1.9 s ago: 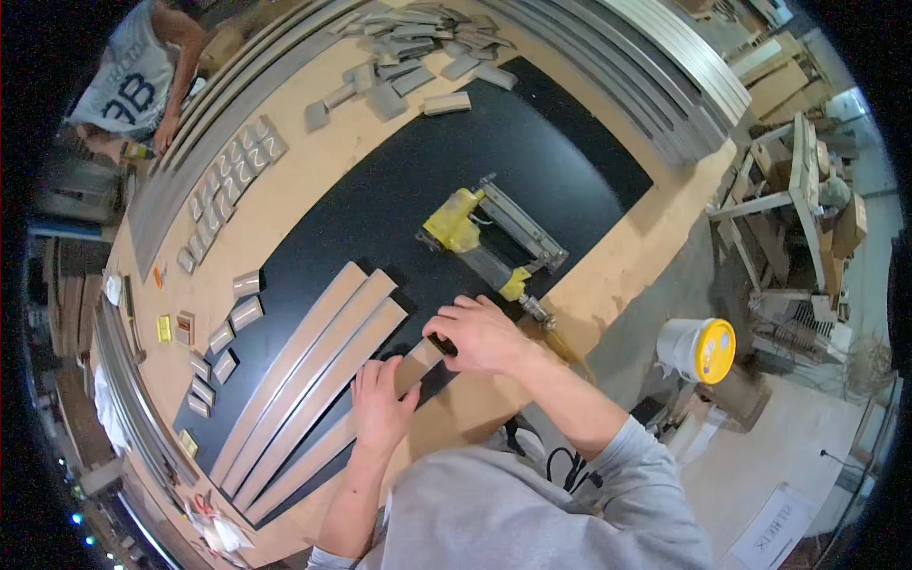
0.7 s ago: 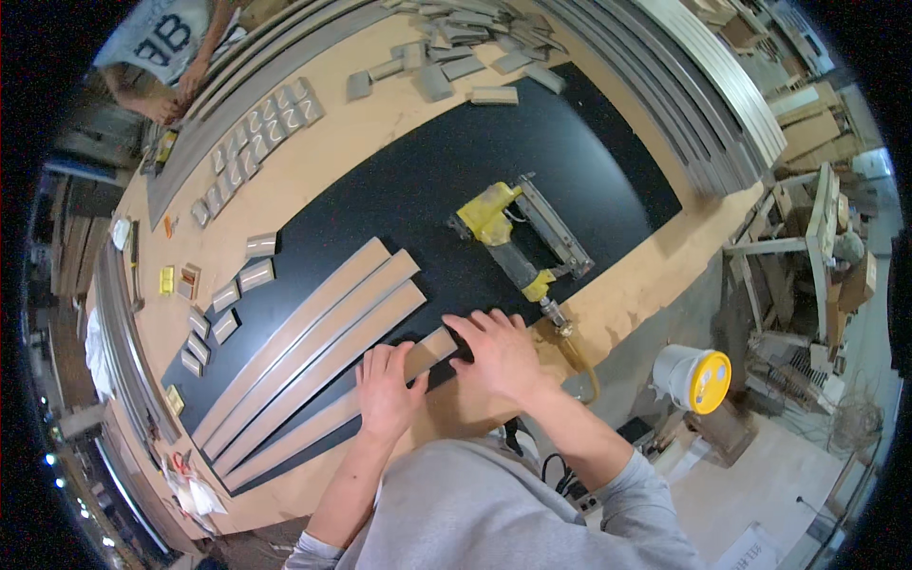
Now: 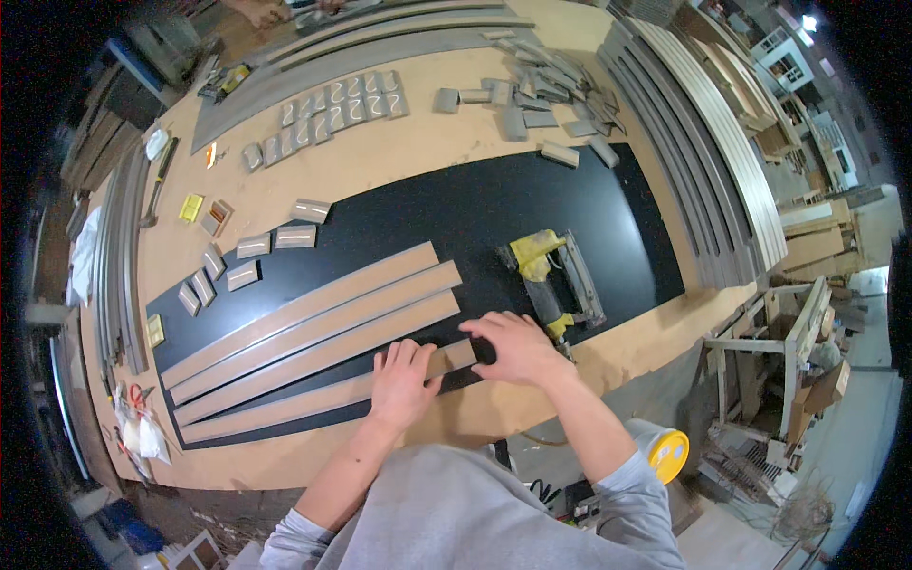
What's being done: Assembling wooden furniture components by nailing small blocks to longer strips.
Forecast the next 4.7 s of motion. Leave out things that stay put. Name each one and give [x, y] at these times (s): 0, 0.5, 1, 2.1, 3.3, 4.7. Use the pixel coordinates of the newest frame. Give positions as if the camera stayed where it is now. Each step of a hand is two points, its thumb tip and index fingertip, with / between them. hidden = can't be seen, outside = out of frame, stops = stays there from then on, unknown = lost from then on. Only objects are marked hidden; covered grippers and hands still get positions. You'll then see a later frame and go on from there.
yellow pneumatic nail gun: [553, 281] [547, 270] [505, 359] [480, 372] [515, 308] [545, 315]
left hand: [436, 382]/[430, 347] [441, 377]/[437, 344] [441, 378]/[438, 346] [441, 376]/[431, 345] [399, 395]/[387, 362] [199, 423]/[194, 420]
right hand: [480, 360]/[473, 331] [530, 282]/[555, 222] [490, 379]/[482, 329] [465, 395]/[461, 339] [505, 329]/[521, 273] [479, 308]/[493, 288]

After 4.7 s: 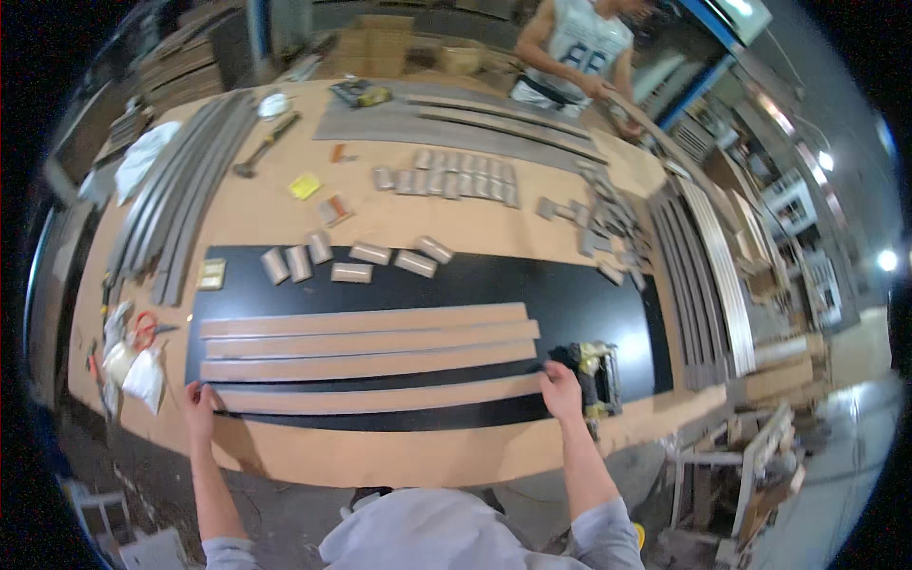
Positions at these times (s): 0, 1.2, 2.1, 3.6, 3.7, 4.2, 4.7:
long tan and gray wooden strip: [368, 343] [368, 343] [368, 343] [392, 355] [381, 359] [381, 371] [384, 372]
long tan and gray wooden strip: [363, 321] [363, 321] [363, 321] [363, 321] [363, 321] [378, 326] [384, 367]
left hand: [208, 386]/[201, 381] [213, 376]/[203, 369] [202, 376]/[196, 372] [218, 339]/[216, 342] [194, 347]/[200, 353] [213, 330]/[204, 323] [210, 353]/[208, 358]
right hand: [539, 375]/[549, 364] [527, 384]/[543, 369] [541, 373]/[552, 365] [547, 336]/[552, 343] [547, 340]/[552, 347] [525, 329]/[537, 316] [547, 361]/[556, 354]

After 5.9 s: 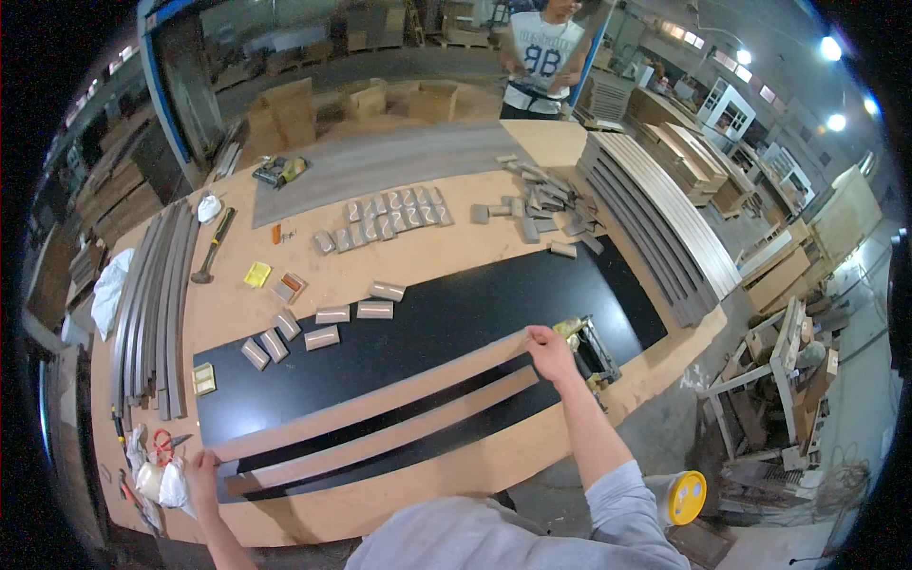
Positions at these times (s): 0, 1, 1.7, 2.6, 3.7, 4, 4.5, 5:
long tan and gray wooden strip: hidden hidden [658, 457] [743, 307] [724, 256] [717, 250] [706, 229] [698, 214]
long tan and gray wooden strip: [388, 439] [446, 427] [709, 445] [758, 299] [735, 245] [728, 241] [716, 225] [706, 211]
long tan and gray wooden strip: [373, 406] [417, 426] [638, 458] [733, 311] [719, 260] [713, 252] [704, 229] [697, 212]
long tan and gray wooden strip: [372, 402] [424, 422] [662, 453] [745, 304] [726, 253] [720, 246] [710, 226] [702, 211]
left hand: [209, 453]/[215, 459] [220, 477]/[227, 475] [459, 387]/[463, 394] [681, 193]/[674, 202] [652, 164]/[645, 170] [661, 173]/[636, 166] [691, 210]/[674, 202] [686, 204]/[666, 198]
right hand: [527, 342]/[529, 332] [541, 372]/[538, 369] [735, 472]/[724, 470] [774, 430]/[766, 429] [775, 382]/[766, 381] [766, 363]/[759, 364] [752, 324]/[739, 325] [748, 294]/[733, 295]

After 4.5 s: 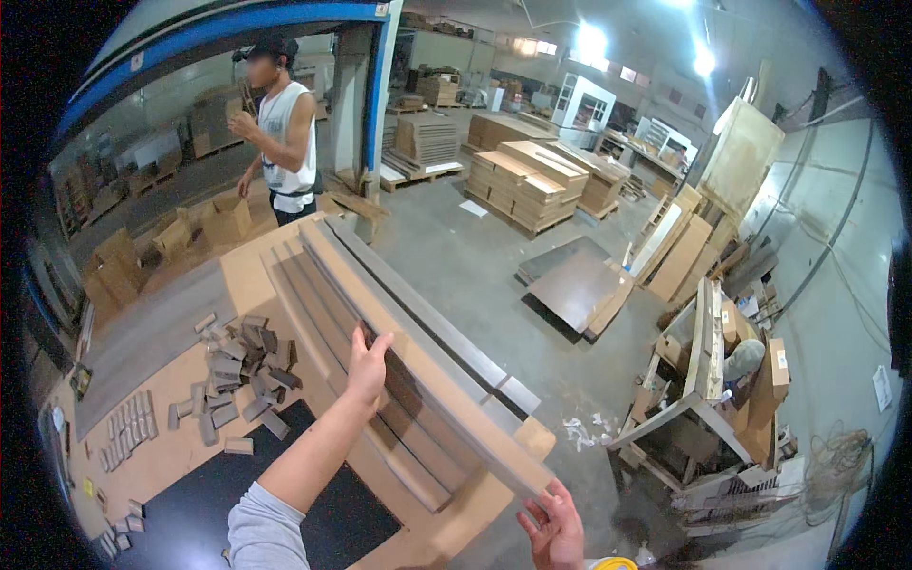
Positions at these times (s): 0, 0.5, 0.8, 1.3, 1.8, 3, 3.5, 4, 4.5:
long tan and gray wooden strip: [412, 363] [393, 338] [393, 342] [390, 353] [402, 356] stops
long tan and gray wooden strip: [413, 361] [396, 335] [395, 339] [393, 351] [405, 353] stops
long tan and gray wooden strip: [416, 358] [397, 333] [396, 336] [395, 348] [407, 350] stops
long tan and gray wooden strip: [418, 355] [400, 331] [399, 335] [392, 344] stops
left hand: [387, 332]/[372, 318] [381, 321]/[369, 312] [392, 347]/[384, 338] [458, 423]/[439, 407] [419, 507]/[390, 481] [445, 437]/[426, 414] [483, 469]/[434, 436] [471, 459]/[424, 443] [474, 457]/[408, 442]
right hand: [553, 497]/[546, 481] [521, 465]/[512, 447] [516, 466]/[524, 439] [479, 438]/[480, 419] [523, 434]/[520, 404] [501, 396]/[494, 381] [502, 451]/[495, 402] [497, 441]/[492, 402] [506, 441]/[497, 392]

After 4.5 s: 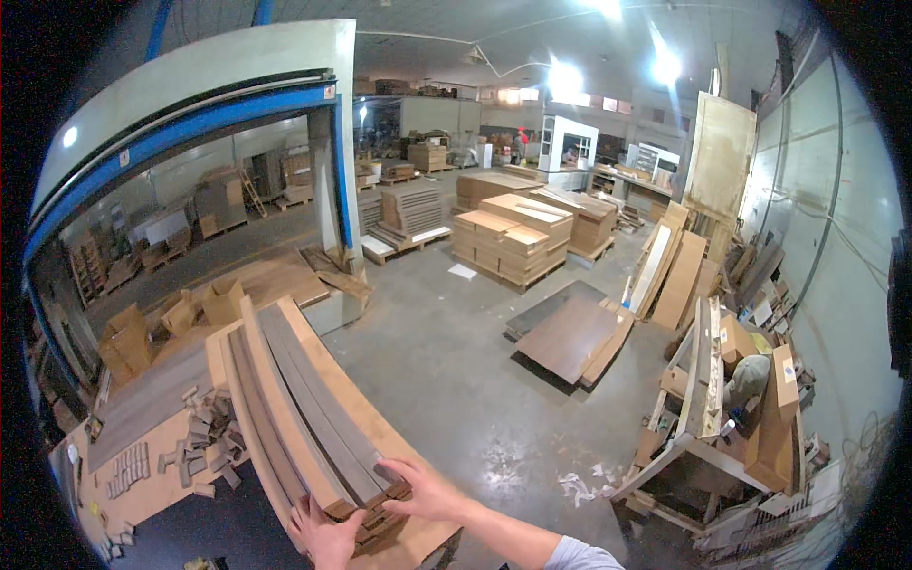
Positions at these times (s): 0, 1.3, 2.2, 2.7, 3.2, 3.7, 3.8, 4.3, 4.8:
left hand: [365, 518]/[309, 498] [360, 522]/[316, 496] [358, 520]/[319, 490] [349, 530]/[319, 505] outside unknown
right hand: [386, 506]/[379, 461] [386, 508]/[381, 462] [384, 510]/[381, 458] [386, 509]/[385, 458] [448, 568]/[450, 556] outside unknown

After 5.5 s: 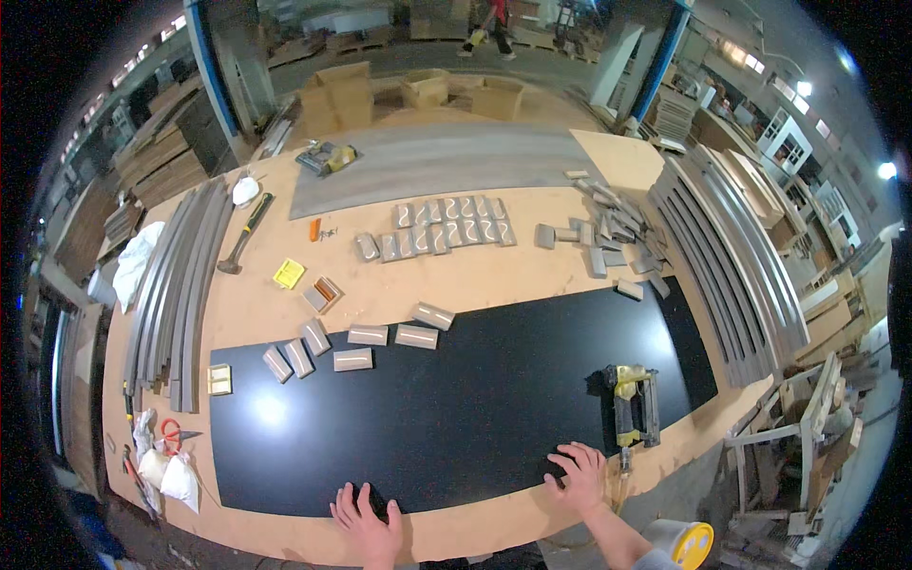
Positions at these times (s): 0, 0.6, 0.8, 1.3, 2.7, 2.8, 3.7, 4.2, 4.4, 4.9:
bunch of gray wooden strips: [178, 292] [178, 292] [178, 292] [178, 292] [178, 292] [169, 277] [164, 286] [141, 352] [149, 382] [175, 414]
left hand: [390, 506]/[363, 489] [397, 500]/[370, 483] [400, 503]/[374, 485] [397, 504]/[373, 486] [179, 357]/[155, 348] [182, 354]/[159, 353] [181, 364]/[173, 370] [194, 454]/[175, 450] [226, 519]/[207, 497] outside
right hand: [550, 477]/[554, 459] [552, 470]/[556, 452] [552, 469]/[555, 453] [554, 470]/[557, 453] [437, 438]/[434, 423] [437, 437]/[436, 424] [437, 431]/[435, 419] [329, 443]/[326, 431] [220, 460]/[226, 467] [269, 524]/[268, 513]

